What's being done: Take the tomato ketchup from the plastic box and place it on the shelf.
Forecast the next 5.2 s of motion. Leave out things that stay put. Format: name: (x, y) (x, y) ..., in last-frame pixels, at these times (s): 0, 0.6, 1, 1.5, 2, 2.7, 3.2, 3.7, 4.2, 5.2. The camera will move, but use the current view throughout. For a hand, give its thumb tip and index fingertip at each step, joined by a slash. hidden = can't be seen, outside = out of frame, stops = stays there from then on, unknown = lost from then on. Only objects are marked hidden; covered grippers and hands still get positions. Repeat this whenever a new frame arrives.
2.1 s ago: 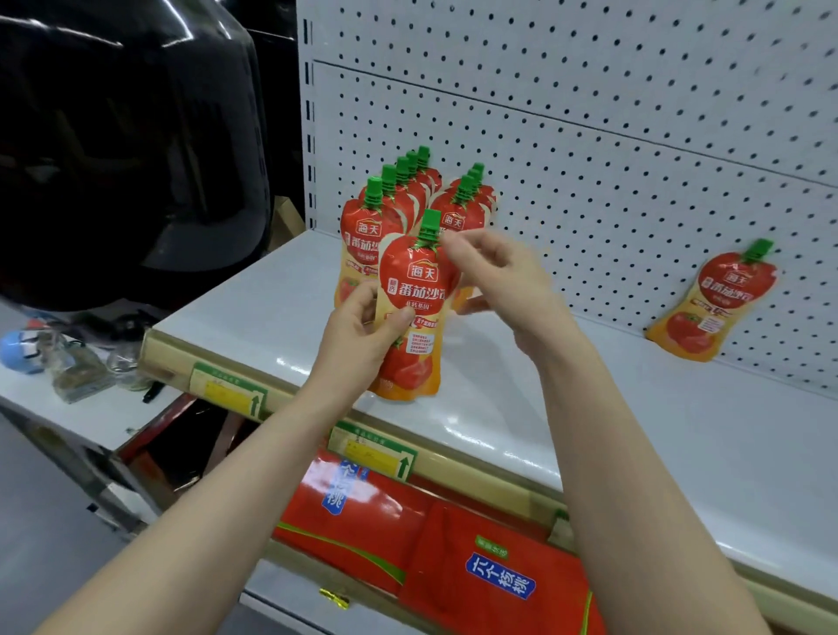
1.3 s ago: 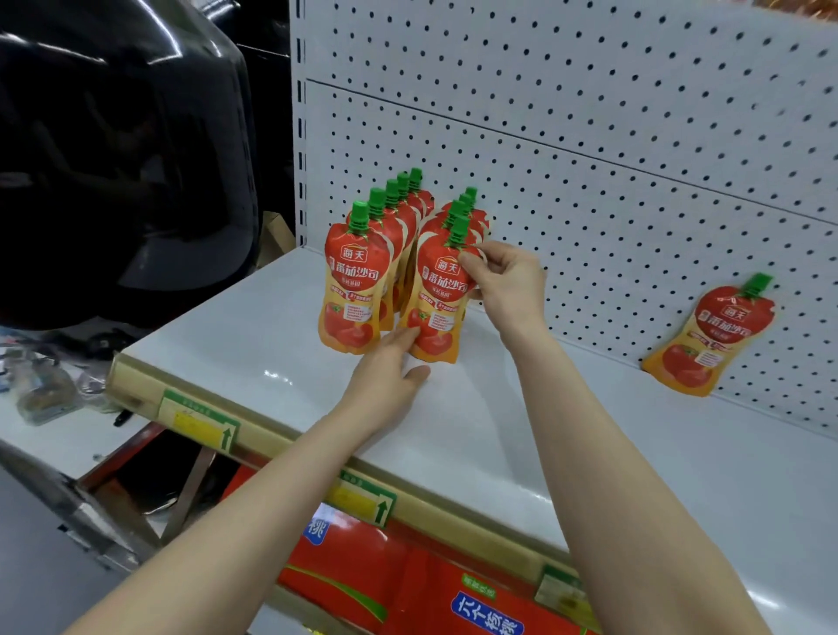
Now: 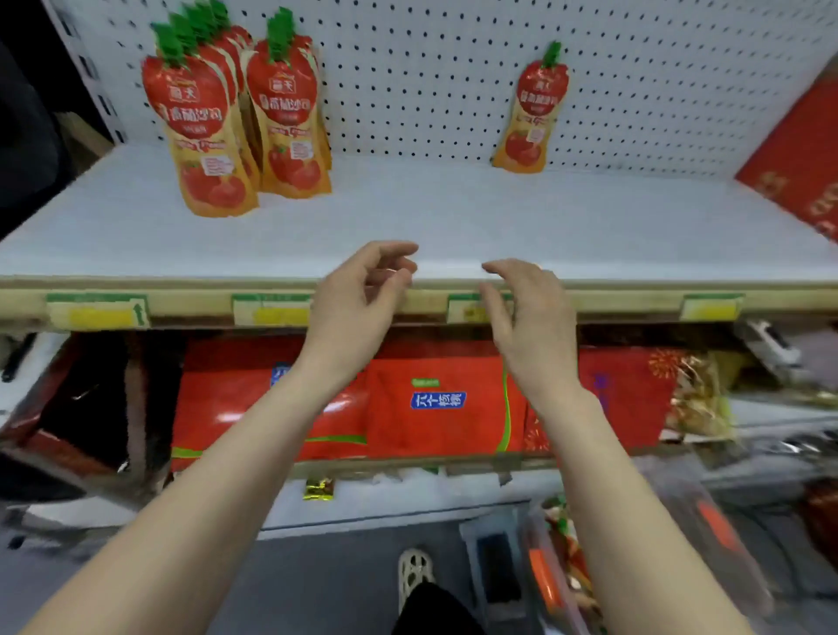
red ketchup pouch with green cap: hidden (662, 546) (662, 546) (652, 555) (660, 553) (661, 543) (558, 452) (398, 192) (305, 142) (281, 122)
red ketchup pouch with green cap: hidden hidden (616, 554) (626, 555) (618, 548) (595, 524) (466, 448) (248, 221) (152, 165) (298, 168)
left hand: (404, 276)/(418, 251) (615, 548)/(617, 514) (606, 546)/(592, 507) (611, 556)/(594, 524) (613, 553)/(589, 520) (580, 517)/(574, 501) (460, 424)/(454, 404) (249, 204)/(226, 186) (138, 144)/(104, 127) (296, 157)/(270, 136)
right hand: (489, 284)/(489, 267) (680, 607)/(694, 584) (662, 556)/(676, 540) (646, 576)/(660, 565) (648, 557)/(666, 551) (657, 521)/(650, 518) (558, 430)/(561, 417) (396, 149)/(392, 153) (304, 117)/(304, 103) (307, 113)/(307, 108)

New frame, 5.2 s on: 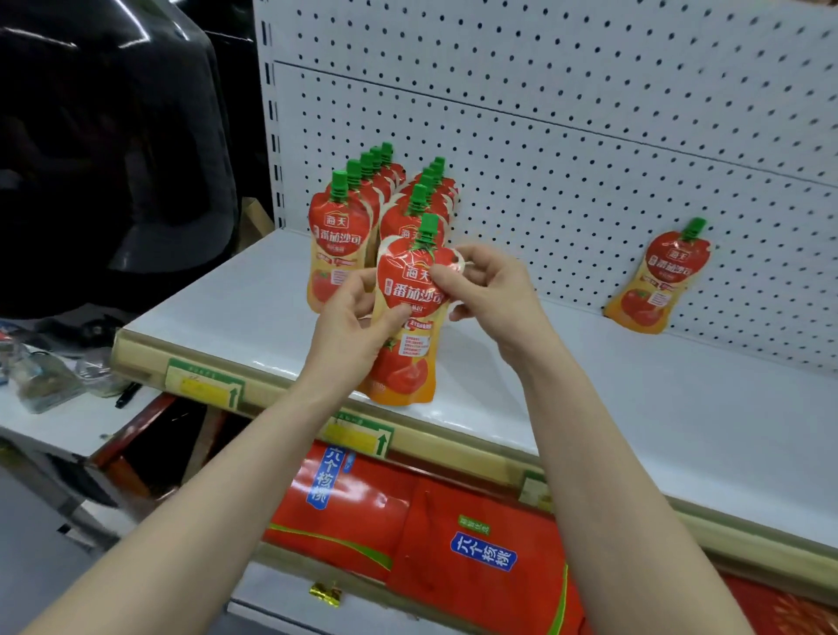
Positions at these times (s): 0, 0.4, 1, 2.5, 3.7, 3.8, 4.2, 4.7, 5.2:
red ketchup pouch with green cap: (410, 319) (521, 303) (479, 253) (475, 228) stops
left hand: (411, 304)/(395, 277) (501, 334)/(490, 303) (486, 292)/(472, 257) (579, 497)/(606, 481) outside outside outside outside outside
right hand: (434, 269)/(434, 263) (562, 257)/(563, 251) (517, 209)/(518, 204) (685, 565)/(683, 536) outside outside outside outside outside

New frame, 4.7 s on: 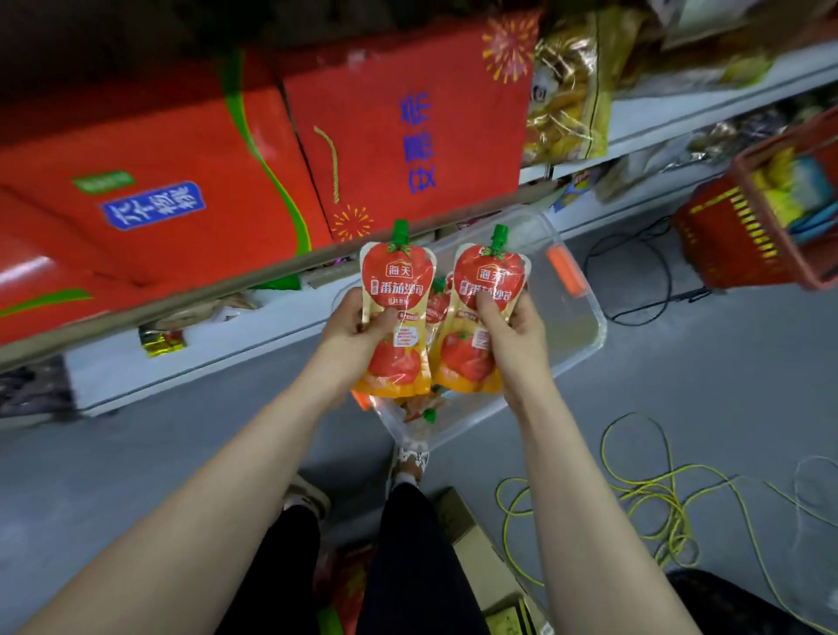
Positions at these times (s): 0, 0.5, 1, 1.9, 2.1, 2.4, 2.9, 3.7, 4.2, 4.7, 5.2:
red ketchup pouch with green cap: (477, 316) (127, 292) hidden hidden hidden hidden hidden hidden hidden hidden hidden
red ketchup pouch with green cap: (395, 318) (49, 303) hidden hidden hidden hidden hidden hidden hidden hidden hidden
left hand: (395, 309)/(392, 295) outside unknown
right hand: (475, 288)/(481, 280) (109, 250)/(110, 218) unknown

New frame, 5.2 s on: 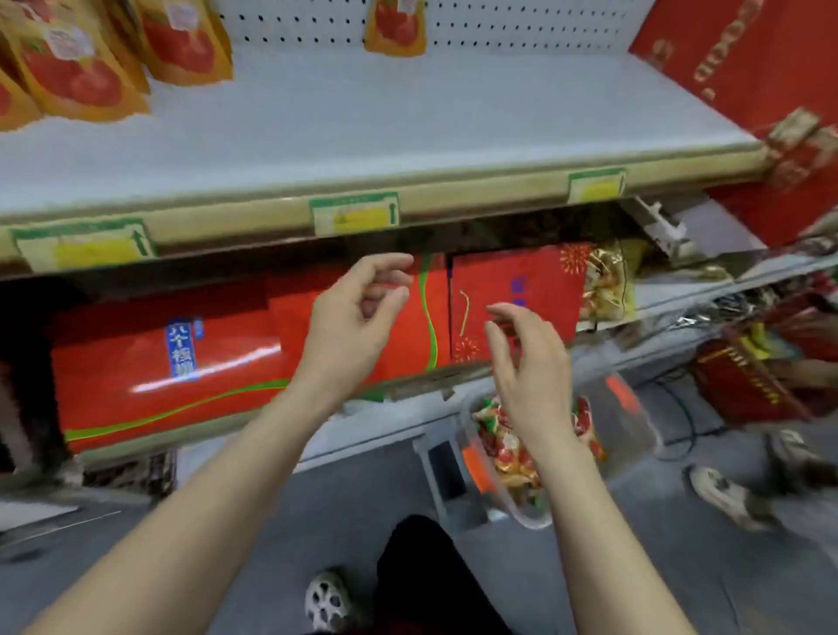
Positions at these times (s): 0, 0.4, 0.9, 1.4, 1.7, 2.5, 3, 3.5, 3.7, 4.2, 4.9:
red ketchup pouch with green cap: hidden hidden (538, 436) (554, 427) (550, 430) (575, 395) (433, 294) (275, 28) outside outside outside
red ketchup pouch with green cap: hidden hidden (521, 425) (518, 433) (519, 438) (495, 397) (327, 315) (93, 70) (11, 28) (19, 35) (119, 30)
left hand: (400, 293)/(411, 265) (510, 428)/(516, 403) (525, 434)/(507, 410) (522, 444)/(495, 418) (525, 437)/(503, 425) (493, 390)/(494, 384) (324, 297)/(323, 276) (67, 29)/outside outside outside outside
right hand: (494, 327)/(492, 311) (571, 460)/(574, 445) (546, 424)/(559, 421) (557, 417)/(559, 412) (543, 420)/(546, 422) (571, 375)/(575, 373) (441, 255)/(442, 251) outside outside outside outside

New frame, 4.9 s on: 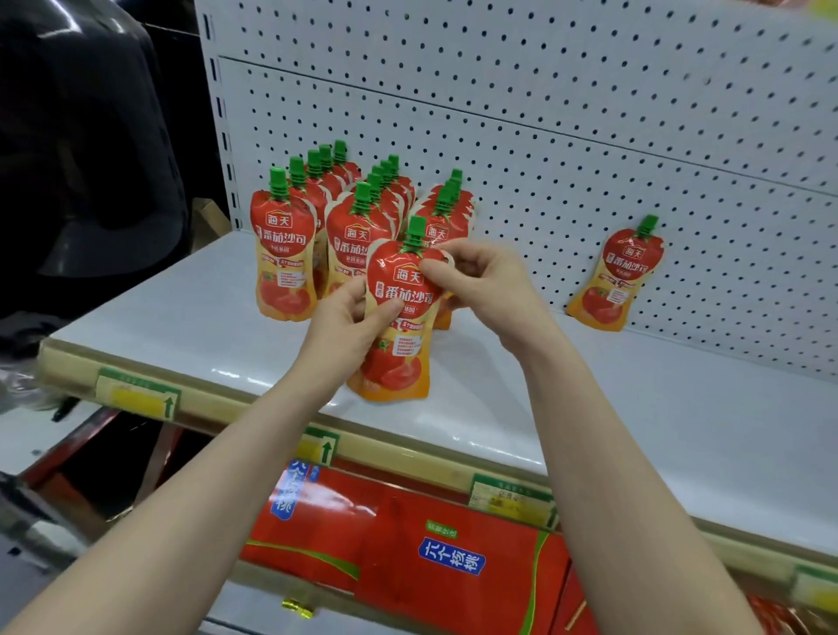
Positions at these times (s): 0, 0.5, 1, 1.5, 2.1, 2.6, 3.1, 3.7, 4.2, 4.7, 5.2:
red ketchup pouch with green cap: (401, 318) (442, 302) (423, 283) stops
left hand: (400, 297)/(398, 279) (398, 358)/(401, 327) (405, 354)/(399, 315) (422, 246)/(414, 188) (421, 258)/(420, 207) (412, 257)/(411, 208) (451, 463)/(470, 436) outside outside outside outside
right hand: (427, 262)/(425, 262) (477, 254)/(467, 251) (447, 238)/(442, 238) (459, 210)/(462, 211) (455, 228)/(455, 222) (483, 221)/(478, 213) (584, 500)/(580, 473) outside outside outside outside

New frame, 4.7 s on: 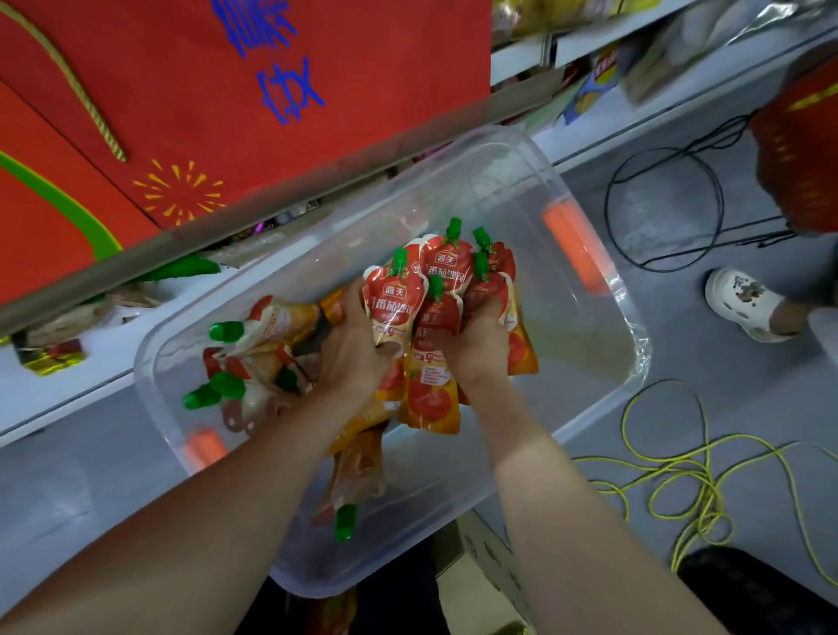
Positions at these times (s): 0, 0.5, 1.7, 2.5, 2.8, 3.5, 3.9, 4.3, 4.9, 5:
red ketchup pouch with green cap: (436, 357) (390, 377) hidden hidden hidden hidden hidden hidden hidden hidden
red ketchup pouch with green cap: (390, 325) (322, 374) hidden hidden hidden hidden hidden hidden hidden hidden
left hand: (402, 340)/(361, 277) (322, 396)/(292, 321) unknown
right hand: (438, 311)/(473, 297) (372, 384)/(386, 357) unknown

